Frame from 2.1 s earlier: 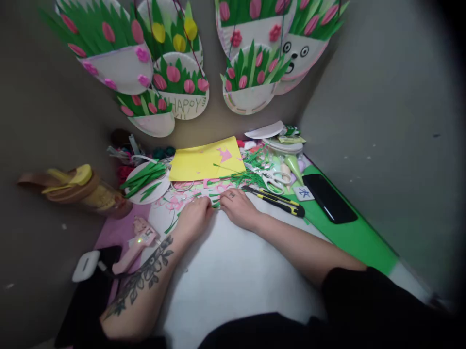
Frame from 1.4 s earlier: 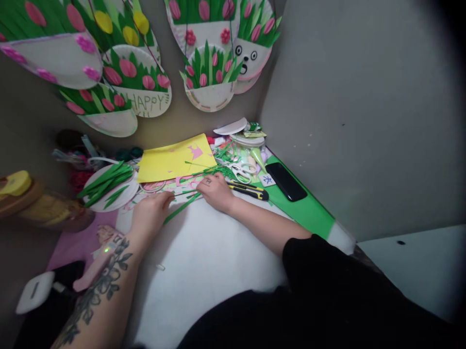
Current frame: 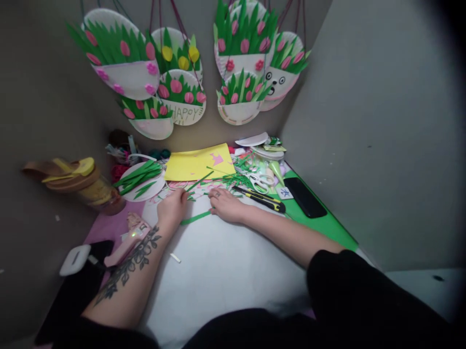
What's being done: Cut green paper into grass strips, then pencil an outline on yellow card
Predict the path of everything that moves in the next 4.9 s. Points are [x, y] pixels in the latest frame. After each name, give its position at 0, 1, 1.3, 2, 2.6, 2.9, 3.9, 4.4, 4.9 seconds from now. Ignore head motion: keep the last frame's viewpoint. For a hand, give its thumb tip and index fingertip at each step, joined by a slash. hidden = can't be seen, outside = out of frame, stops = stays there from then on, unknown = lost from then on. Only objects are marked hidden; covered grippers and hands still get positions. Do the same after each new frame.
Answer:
green paper strip: [199, 181] [193, 176] [192, 176] [198, 168] [194, 167] [194, 177] [186, 200] [182, 196] [198, 193]
left hand: [186, 194]/[184, 195] [184, 191]/[183, 194] [184, 191]/[183, 193] [197, 190]/[197, 191] [195, 189]/[195, 192] [193, 193]/[194, 195] [200, 207]/[205, 204] unknown
right hand: [210, 210]/[210, 204] [214, 184]/[211, 183] [220, 173]/[219, 173] [190, 180]/[191, 179] [187, 179]/[198, 185] [193, 167]/[204, 173] unknown

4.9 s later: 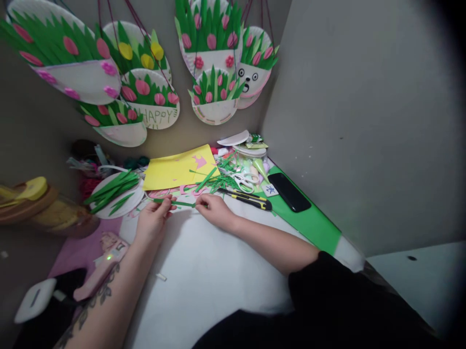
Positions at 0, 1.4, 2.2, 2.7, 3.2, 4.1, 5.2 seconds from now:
green paper strip: [178, 204] [162, 207] [156, 203] [133, 192] [123, 195] [135, 199] [143, 188]
white-handled scissors: [241, 178] [239, 177] [199, 189] [193, 218] [186, 221] [186, 221] [189, 213]
left hand: [172, 199]/[171, 197] [173, 203]/[172, 202] [163, 199]/[163, 203] [157, 191]/[149, 193] [157, 194]/[151, 197] [163, 201]/[152, 194] [157, 219]/[142, 204]
right hand: [198, 206]/[197, 209] [250, 179]/[251, 176] [205, 198]/[209, 195] [196, 239]/[198, 227] [192, 247]/[195, 236] [196, 244]/[194, 235] [195, 235]/[195, 229]

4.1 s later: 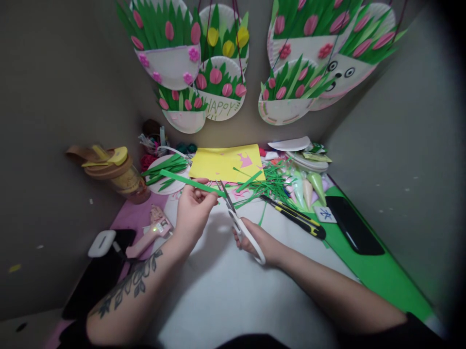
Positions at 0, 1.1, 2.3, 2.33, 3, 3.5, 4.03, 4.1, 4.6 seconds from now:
green paper strip: [192, 183] [201, 175] [199, 180] [199, 180] [199, 177] [202, 176] [206, 176] stops
left hand: [217, 193]/[207, 182] [207, 208]/[198, 190] [217, 190]/[215, 199] [217, 191]/[215, 200] [214, 190]/[213, 198] [215, 190]/[213, 198] [219, 193]/[215, 201] [219, 193]/[215, 201] [216, 189]/[212, 196]
right hand: [237, 245]/[235, 235] [239, 236]/[236, 228] [239, 241]/[242, 232] [239, 241]/[242, 232] [241, 242]/[245, 233] [240, 241]/[247, 233] stops

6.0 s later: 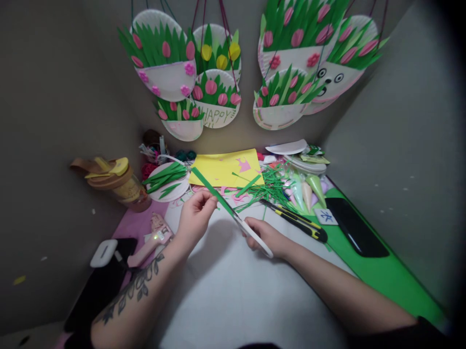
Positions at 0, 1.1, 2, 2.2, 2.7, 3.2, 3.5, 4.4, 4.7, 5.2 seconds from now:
green paper strip: [214, 192] [216, 196] [219, 201] [219, 202] [224, 205] [224, 207] [226, 210] [225, 212] stops

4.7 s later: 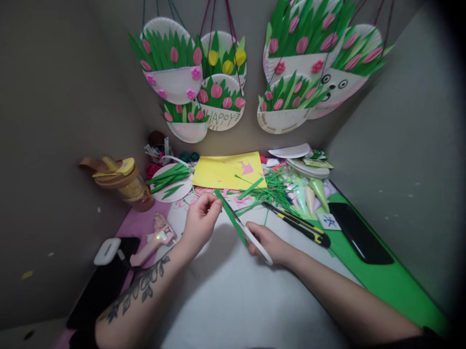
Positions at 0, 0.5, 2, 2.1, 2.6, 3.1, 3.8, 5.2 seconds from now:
green paper strip: [231, 216] [230, 216] [226, 224] [226, 224] [227, 223] [230, 211] [242, 221] [240, 220]
white-handled scissors: [246, 231] [246, 230] [248, 228] [248, 228] [252, 218] [238, 229] stops
left hand: [220, 202]/[218, 209] [219, 202]/[217, 208] [219, 201]/[217, 210] [219, 201]/[217, 210] [220, 201]/[217, 209] [218, 195]/[215, 203] [251, 227]/[247, 225] [250, 225]/[243, 225]
right hand: [248, 251]/[249, 242] [248, 251]/[250, 241] [247, 248]/[254, 238] [247, 248]/[254, 238] [248, 233]/[256, 229] [252, 228]/[245, 224] [245, 234]/[249, 243] [247, 230]/[250, 240]

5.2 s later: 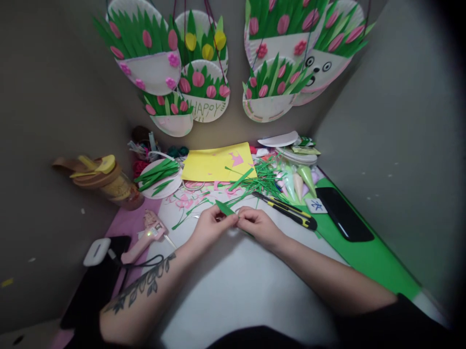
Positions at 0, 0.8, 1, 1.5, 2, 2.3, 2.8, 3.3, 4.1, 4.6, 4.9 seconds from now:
green paper strip: [228, 211] [224, 207] [227, 205] [223, 206] [227, 182] [181, 170] hidden hidden hidden hidden hidden
white-handled scissors: [229, 221] [229, 221] [229, 221] [229, 221] [229, 221] [229, 221] [229, 221] [229, 221] [266, 188] [281, 169] [280, 167]
left hand: [237, 216]/[232, 216] [223, 203]/[215, 212] [209, 192]/[202, 200] [218, 200]/[211, 210] unknown
right hand: [235, 220]/[239, 230] [236, 216]/[241, 224] [239, 213]/[245, 220] [239, 211]/[243, 220] [239, 184]/[243, 189] [193, 167]/[196, 172] [174, 156]/[176, 159] [281, 178]/[276, 180] [278, 201]/[280, 194] [277, 184]/[276, 187] [281, 185]/[277, 185]

